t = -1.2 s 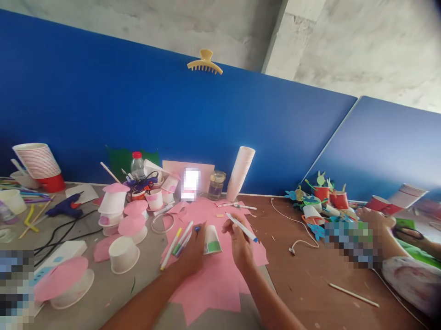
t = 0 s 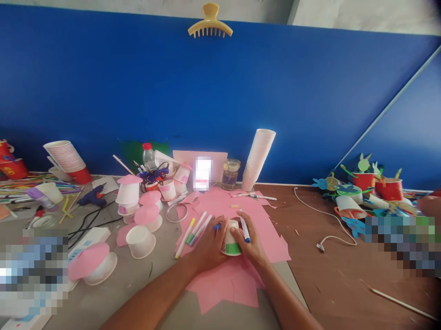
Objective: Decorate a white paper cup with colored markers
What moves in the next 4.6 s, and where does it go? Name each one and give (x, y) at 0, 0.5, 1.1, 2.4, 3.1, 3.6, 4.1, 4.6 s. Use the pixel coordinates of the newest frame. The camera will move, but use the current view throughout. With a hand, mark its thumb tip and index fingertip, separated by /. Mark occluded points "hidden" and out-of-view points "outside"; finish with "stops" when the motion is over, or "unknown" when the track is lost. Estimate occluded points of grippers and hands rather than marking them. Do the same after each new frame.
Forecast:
white paper cup with green and blue drawing: (232, 237) (235, 226) (227, 230) (222, 230) stops
white marker with dark blue end: (245, 229) (247, 227) (239, 229) (244, 237) (237, 243) stops
dark blue marker cap: (217, 226) (211, 221) (204, 215) (209, 215) (211, 221) (210, 220) (213, 223) (212, 223)
left hand: (234, 249)/(229, 218) (208, 216)/(212, 209) (206, 214)/(207, 209) (206, 213)/(208, 213) (207, 216)/(211, 217) stops
right hand: (234, 227)/(236, 213) (236, 227)/(241, 211) (230, 232)/(234, 214) (241, 234)/(238, 230) (233, 241)/(228, 235) (232, 243)/(228, 236) stops

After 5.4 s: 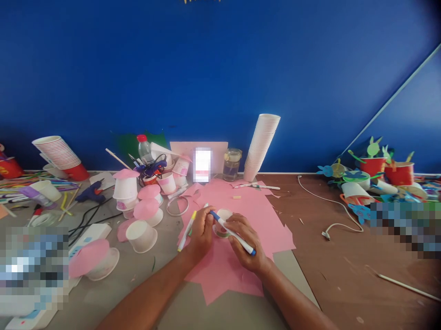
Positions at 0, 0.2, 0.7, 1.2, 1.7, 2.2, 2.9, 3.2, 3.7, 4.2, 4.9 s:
white marker with dark blue end: (236, 236) (239, 238) (238, 236) (246, 213) (242, 209) (238, 217) (236, 212) stops
dark blue marker cap: (215, 215) (217, 217) (217, 212) (239, 197) (237, 197) (228, 204) stops
white marker with light blue end: hidden hidden hidden hidden (209, 208) (212, 217) (249, 225) (252, 222) (255, 222) (255, 219) (253, 217)
light blue marker cap: hidden hidden hidden hidden hidden (205, 237) (235, 236) (237, 233) (237, 232) (237, 231) hidden
left hand: (210, 214)/(215, 210) (216, 221)/(217, 210) (211, 216)/(214, 205) (208, 216)/(210, 210) (209, 209)/(212, 207) (213, 207)/(219, 212) (240, 234)/(242, 243) (240, 232)/(233, 245) (243, 234)/(233, 250) (247, 233)/(237, 242) (244, 232)/(240, 244)
right hand: (232, 237)/(223, 229) (235, 237)/(224, 228) (233, 235)/(223, 227) (238, 215)/(237, 203) (247, 209)/(235, 206) (244, 213)/(236, 207) (243, 227)/(238, 232) (246, 218)/(243, 230) (250, 216)/(247, 230) (251, 213)/(246, 225) (246, 222)/(239, 233)

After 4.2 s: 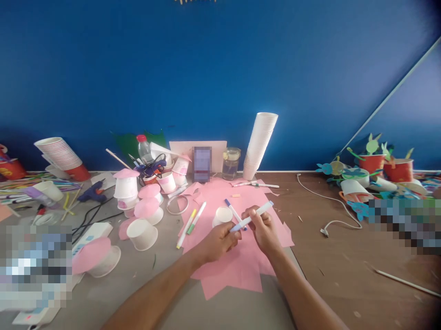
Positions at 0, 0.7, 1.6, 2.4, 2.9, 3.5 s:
white marker with light blue end: (253, 216) (250, 215) (277, 202) (249, 222) (242, 226) (242, 225)
light blue marker cap: (235, 228) hidden (235, 249) hidden hidden hidden
left hand: (244, 230)/(235, 240) (242, 229)/(239, 242) (237, 241)/(246, 250) (201, 189)/(201, 188) (197, 185)/(199, 171) (199, 180)/(203, 167)
right hand: (249, 210)/(245, 222) (243, 219)/(237, 231) (285, 195)/(271, 204) (237, 217)/(241, 212) (231, 223)/(233, 214) (231, 223)/(232, 212)

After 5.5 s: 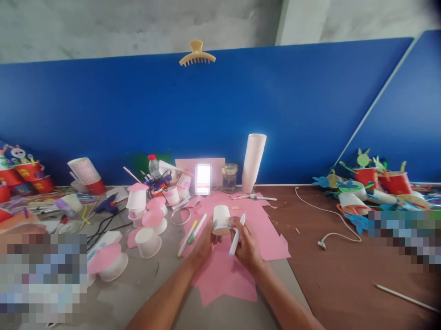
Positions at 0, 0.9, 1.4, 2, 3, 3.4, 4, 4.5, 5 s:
white marker with light blue end: (237, 236) (246, 241) (249, 233) stops
right hand: (233, 230)/(229, 220) (237, 232)/(235, 219) (238, 228)/(233, 225) (236, 229)/(233, 227) (235, 230)/(232, 228) (235, 228)/(233, 228) (238, 226)/(236, 225) (237, 228)/(234, 228) (235, 229)/(232, 229)

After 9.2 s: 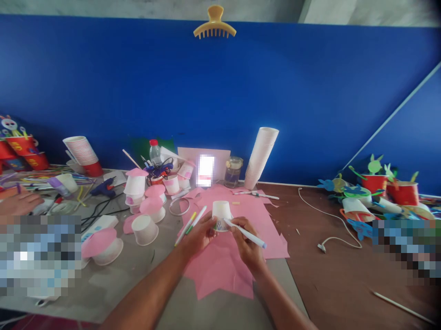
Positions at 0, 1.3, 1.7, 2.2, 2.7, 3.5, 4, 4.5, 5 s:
white marker with light blue end: (245, 233) (253, 226) (253, 225) (255, 228) (257, 227) (246, 236) (248, 234) stops
right hand: (234, 226)/(231, 224) (241, 219)/(238, 220) (241, 218)/(239, 219) (245, 219)/(241, 220) (248, 218)/(244, 213) (237, 229)/(234, 224) (238, 227)/(236, 224) stops

